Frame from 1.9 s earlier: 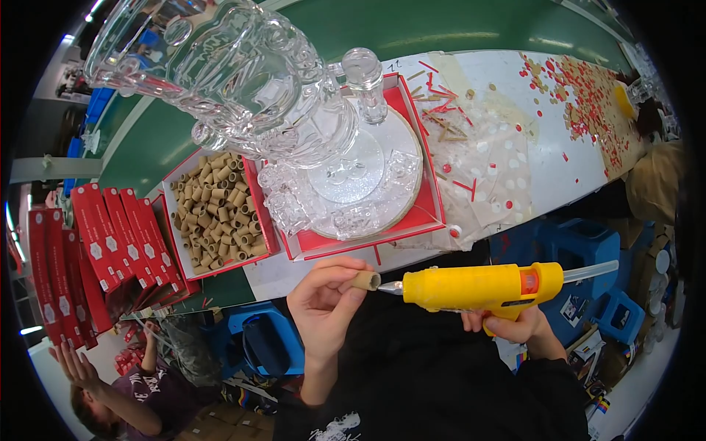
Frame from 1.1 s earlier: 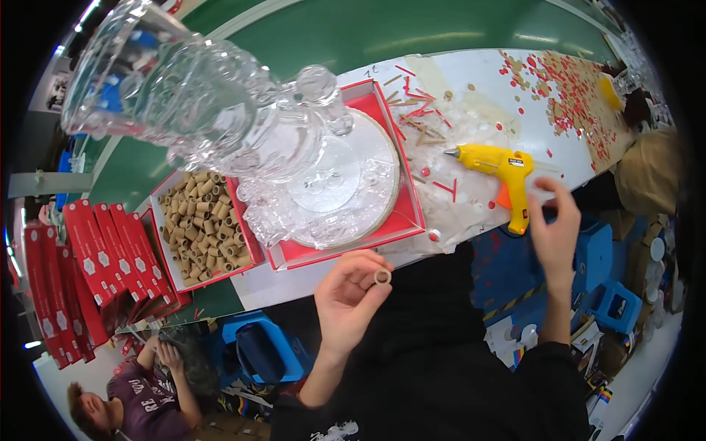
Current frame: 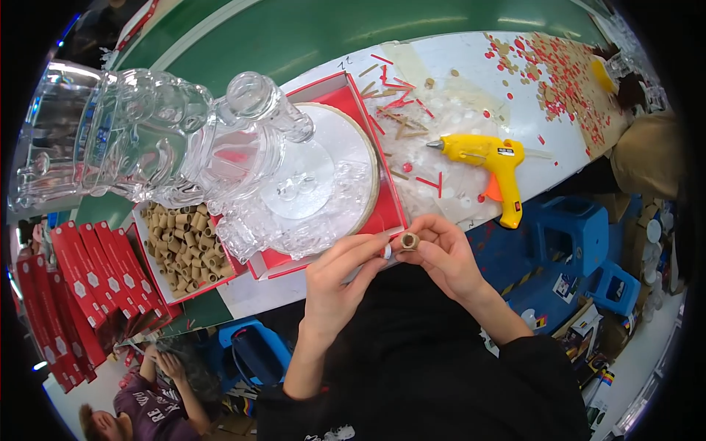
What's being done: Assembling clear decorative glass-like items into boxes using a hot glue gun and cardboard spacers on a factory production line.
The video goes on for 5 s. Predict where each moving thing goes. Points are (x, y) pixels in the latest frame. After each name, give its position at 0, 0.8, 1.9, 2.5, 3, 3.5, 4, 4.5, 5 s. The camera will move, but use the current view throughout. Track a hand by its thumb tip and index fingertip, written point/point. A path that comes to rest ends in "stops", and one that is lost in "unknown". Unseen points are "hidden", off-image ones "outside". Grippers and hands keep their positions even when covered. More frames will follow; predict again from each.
yellow hot glue gun: (493, 159) (493, 159) (494, 159) (485, 233) (483, 231) (482, 230) (483, 231) (485, 232) (484, 240)
small cardboard tube: (407, 241) (399, 245) (385, 236) (376, 236) (377, 237) (376, 240) (375, 240) (377, 238) (378, 233)
small red and white adhesive disc: (388, 251) (384, 248) (371, 240) stops
left hand: (377, 260)/(381, 238) (377, 255)/(377, 237) (366, 247)/(365, 228) (360, 245)/(359, 227) (360, 245)/(359, 228) (359, 248)/(359, 231) (358, 248)/(358, 230) (360, 248)/(359, 230) (367, 247)/(361, 228)
right hand: (421, 244)/(409, 229) (410, 255)/(407, 235) (506, 185)/(514, 172) (495, 273)/(479, 228) (492, 270)/(476, 231) (490, 267)/(475, 229) (490, 270)/(476, 231) (491, 275)/(478, 232) (486, 279)/(479, 238)

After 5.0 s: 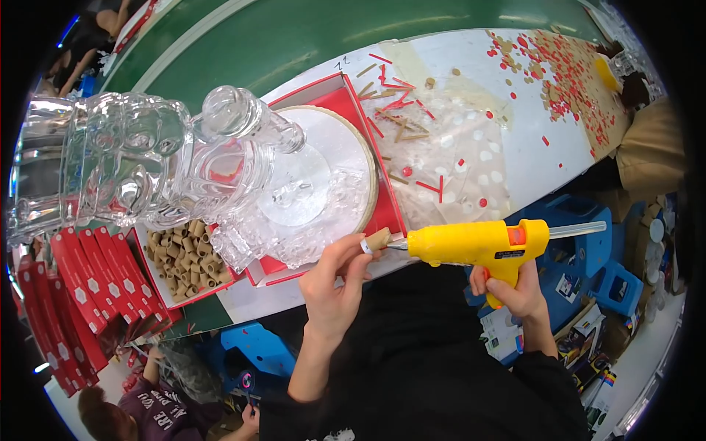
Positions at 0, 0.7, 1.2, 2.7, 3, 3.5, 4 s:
yellow hot glue gun: (485, 246) (500, 183) (495, 181) (476, 141) (475, 143) (479, 140) (494, 109)
small cardboard tube: (377, 239) (384, 230) (392, 231) hidden hidden hidden hidden
small red and white adhesive disc: (365, 246) (377, 232) hidden hidden hidden hidden hidden
clear glass piece on round base: (193, 168) (193, 168) (193, 168) (181, 1) (185, 29) (192, 18) (195, 6)
shallow red box with round insert: (310, 186) (310, 186) (310, 186) (227, 55) (222, 71) (217, 70) (146, 154)
left hand: (366, 253)/(359, 234) (380, 240)/(370, 232) (387, 245)/(384, 235) unknown
right hand: (487, 286)/(481, 244) (495, 216)/(489, 196) (490, 214)/(485, 191) (467, 172)/(469, 152) (466, 175)/(469, 154) (470, 174)/(475, 152) (493, 135)/(492, 124)

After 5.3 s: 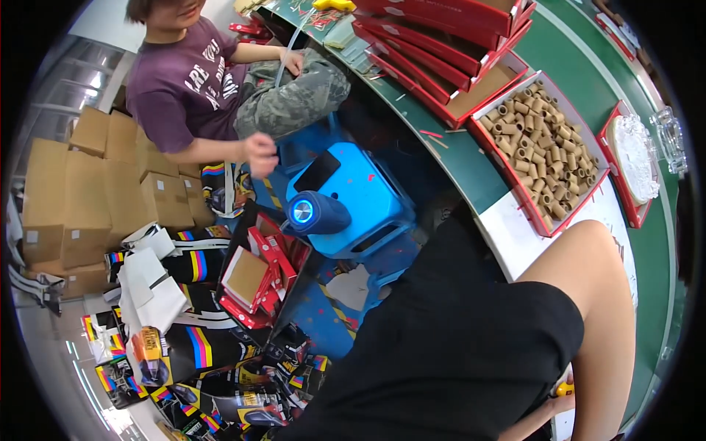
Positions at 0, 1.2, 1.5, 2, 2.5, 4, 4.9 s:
yellow hot glue gun: (565, 389) (587, 380) (593, 377) (589, 383) stops
left hand: (623, 344)/(636, 326) (559, 436)/(571, 425) outside (463, 286)/(465, 263) (469, 255)/(469, 228) (329, 245)/(318, 236) (328, 242)/(317, 238)
right hand: (574, 346)/(576, 343) (572, 364)/(576, 360) (578, 383)/(582, 378) (575, 386)/(580, 379) (571, 389)/(574, 385) stops

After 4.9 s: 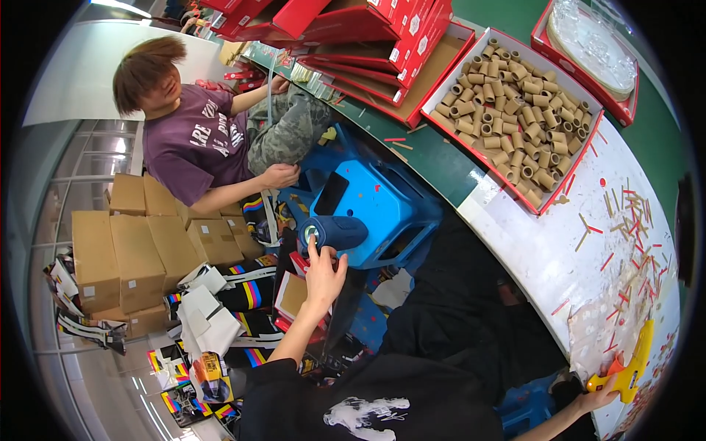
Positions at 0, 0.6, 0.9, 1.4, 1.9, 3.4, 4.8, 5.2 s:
yellow hot glue gun: (632, 368) (632, 368) (632, 369) (632, 368) (619, 359) (625, 358) (628, 361) (626, 364)
shallow red box with brown bottom: hidden hidden hidden hidden hidden (633, 314) (608, 291) (650, 356)
left hand: (344, 257)/(334, 255) (342, 257)/(330, 250) (359, 264)/(353, 251) (476, 224)/(475, 201) (461, 244)/(463, 230) (565, 310)/(575, 312) (567, 255)/(569, 252) (568, 388)/(630, 300)
right hand: (615, 374)/(620, 369) (615, 374)/(621, 368) (615, 375)/(622, 368) (614, 376)/(620, 368) (603, 365)/(611, 361) (612, 362)/(621, 350) (616, 365)/(623, 355) (613, 369)/(622, 357)

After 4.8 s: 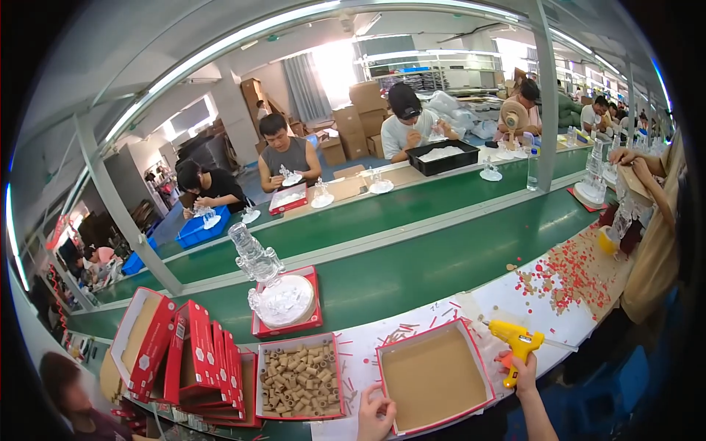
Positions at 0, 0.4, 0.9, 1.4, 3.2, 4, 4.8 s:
yellow hot glue gun: (517, 341) (519, 342) (522, 340) (516, 345) hidden (514, 345) (511, 366)
left hand: (392, 403)/(391, 401) outside/(369, 398) outside (384, 404)/(379, 387) unknown

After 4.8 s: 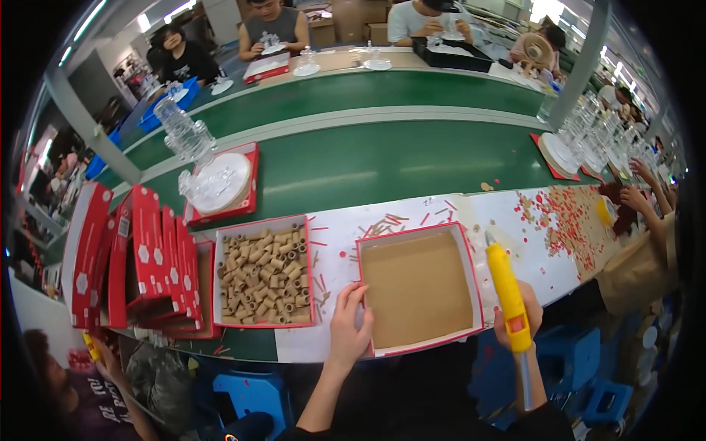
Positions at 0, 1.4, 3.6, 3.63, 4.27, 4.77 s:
yellow hot glue gun: (509, 298) (438, 266) (454, 332) (453, 333) (503, 320) (509, 322)
right hand: (499, 308)/(508, 288) (430, 291)/(436, 289) (451, 358)/(454, 355) (450, 358)/(453, 356) (496, 348)/(494, 340) (503, 346)/(507, 344)

